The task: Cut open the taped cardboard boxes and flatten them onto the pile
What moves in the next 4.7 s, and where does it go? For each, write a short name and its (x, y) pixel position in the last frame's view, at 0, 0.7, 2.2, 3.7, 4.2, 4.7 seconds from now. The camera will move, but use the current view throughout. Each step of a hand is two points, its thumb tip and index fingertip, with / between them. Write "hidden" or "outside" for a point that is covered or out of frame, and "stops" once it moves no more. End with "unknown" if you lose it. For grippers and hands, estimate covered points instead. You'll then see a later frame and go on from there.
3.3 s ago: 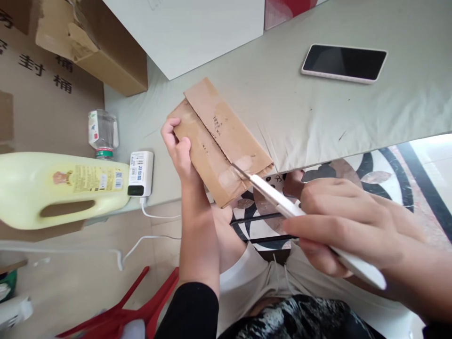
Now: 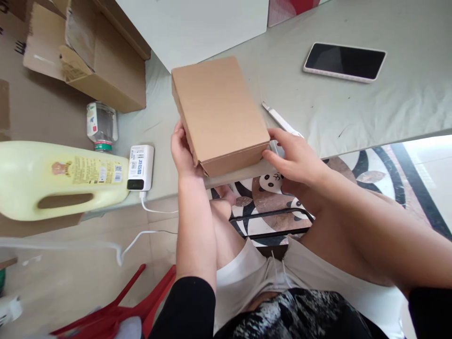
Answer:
small brown cardboard box: (220, 115) (220, 111) (218, 123) outside hidden hidden
left hand: (177, 125)/(190, 125) (148, 138)/(163, 138) (157, 136)/(178, 140) (161, 121)/(192, 125) (173, 111)/(199, 116) (161, 117)/(189, 122)
right hand: (266, 152)/(258, 141) (268, 141)/(283, 96) (290, 113)/(291, 105) outside unknown

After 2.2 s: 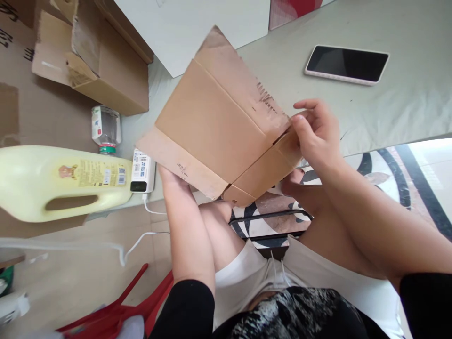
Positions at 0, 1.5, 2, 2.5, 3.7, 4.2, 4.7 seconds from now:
small brown cardboard box: (219, 127) outside hidden hidden hidden hidden hidden
long cardboard box with torn seam: (100, 64) (100, 64) (100, 64) (100, 64) (113, 72) (162, 94) (216, 127)
left hand: (159, 139)/(180, 143) (164, 125)/(193, 129) (175, 115)/(201, 120) (164, 121)/(191, 126) (128, 151)/(144, 149) (109, 172)/(118, 167) (122, 141)/(134, 125)
right hand: (291, 117)/(293, 109) outside unknown

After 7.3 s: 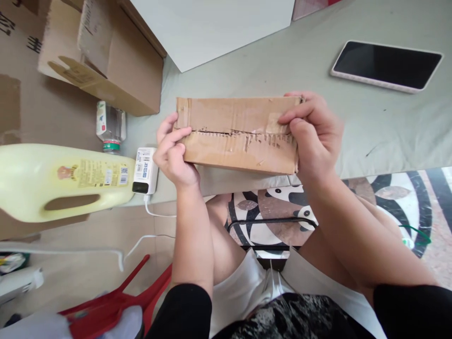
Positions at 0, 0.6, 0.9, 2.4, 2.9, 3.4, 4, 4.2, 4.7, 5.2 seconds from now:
long cardboard box with torn seam: (237, 134) (238, 134) (238, 134) (239, 133) (214, 109) (248, 76) (236, 102) (234, 101) (226, 110) (219, 121)
left hand: (176, 143)/(190, 133) (175, 145)/(187, 129) (175, 145)/(187, 129) (176, 145)/(187, 129) (145, 143)/(153, 128) (213, 134)/(224, 139) (216, 147)/(209, 121) (232, 152)/(230, 131) (221, 147)/(223, 150) (210, 153)/(214, 164)

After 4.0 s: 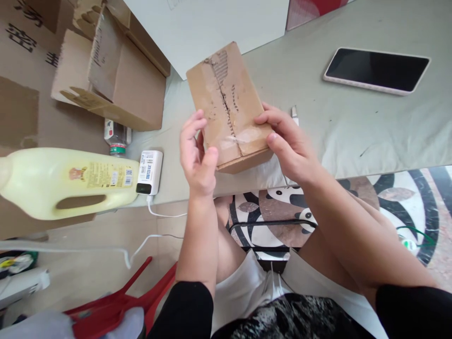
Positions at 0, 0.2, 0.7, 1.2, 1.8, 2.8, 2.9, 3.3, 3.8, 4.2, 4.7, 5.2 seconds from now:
long cardboard box with torn seam: (230, 108) (228, 107) (222, 115) (215, 125) (215, 126) (214, 125) (214, 125) (214, 125) (215, 126) (216, 126) (216, 126) (220, 126)
white utility knife: (295, 116) (295, 116) (295, 116) (295, 116) (295, 116) (295, 116) (295, 116) (295, 116) (295, 116) (295, 116) (295, 116) (295, 130)
left hand: (212, 149)/(206, 125) (227, 153)/(226, 134) (218, 149)/(220, 151) (207, 155)/(212, 165) (212, 152)/(213, 164) (211, 162)/(202, 161) (212, 162)/(199, 167) (209, 165)/(198, 156) (214, 166)/(218, 165) (213, 169)/(218, 165) (211, 177)/(225, 166) (224, 193)/(226, 161)
right hand: (266, 138)/(251, 126) (267, 139)/(252, 125) (260, 146)/(245, 133) (253, 156)/(237, 142) (253, 155)/(237, 142) (252, 154)/(238, 144) (253, 154)/(238, 144) (253, 153)/(239, 143) (254, 153)/(239, 144) (254, 153)/(240, 145) (255, 151)/(242, 141) (287, 137)/(286, 123)

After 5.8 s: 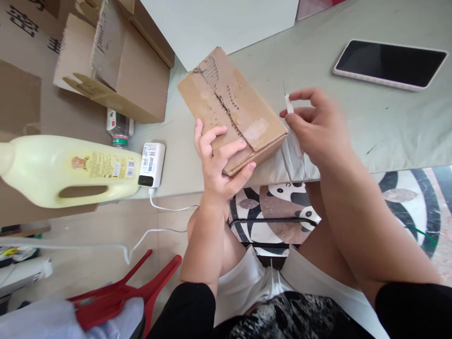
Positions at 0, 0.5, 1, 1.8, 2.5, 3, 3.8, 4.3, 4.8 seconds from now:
white utility knife: (293, 122) (379, 96) (336, 140) (261, 216) (256, 208) (271, 213) (288, 140) (282, 140) (282, 140)
left hand: (255, 167)/(244, 145) (254, 169)/(235, 143) (254, 172)/(236, 147) (234, 171)/(230, 151) (236, 176)/(232, 152) (246, 167)/(231, 151) (255, 170)/(228, 141) (249, 174)/(218, 134) unknown
right hand: (285, 116)/(288, 102) (360, 85)/(338, 29) unknown

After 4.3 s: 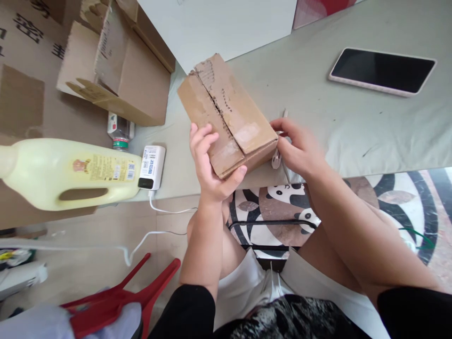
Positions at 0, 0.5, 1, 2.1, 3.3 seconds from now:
long cardboard box with torn seam: (227, 116) (226, 111) (226, 107) (226, 110) (238, 143)
right hand: (275, 139)/(263, 132) (271, 144)/(259, 138) (271, 143)/(264, 118) (260, 145)/(279, 102) (316, 110)/(310, 106)

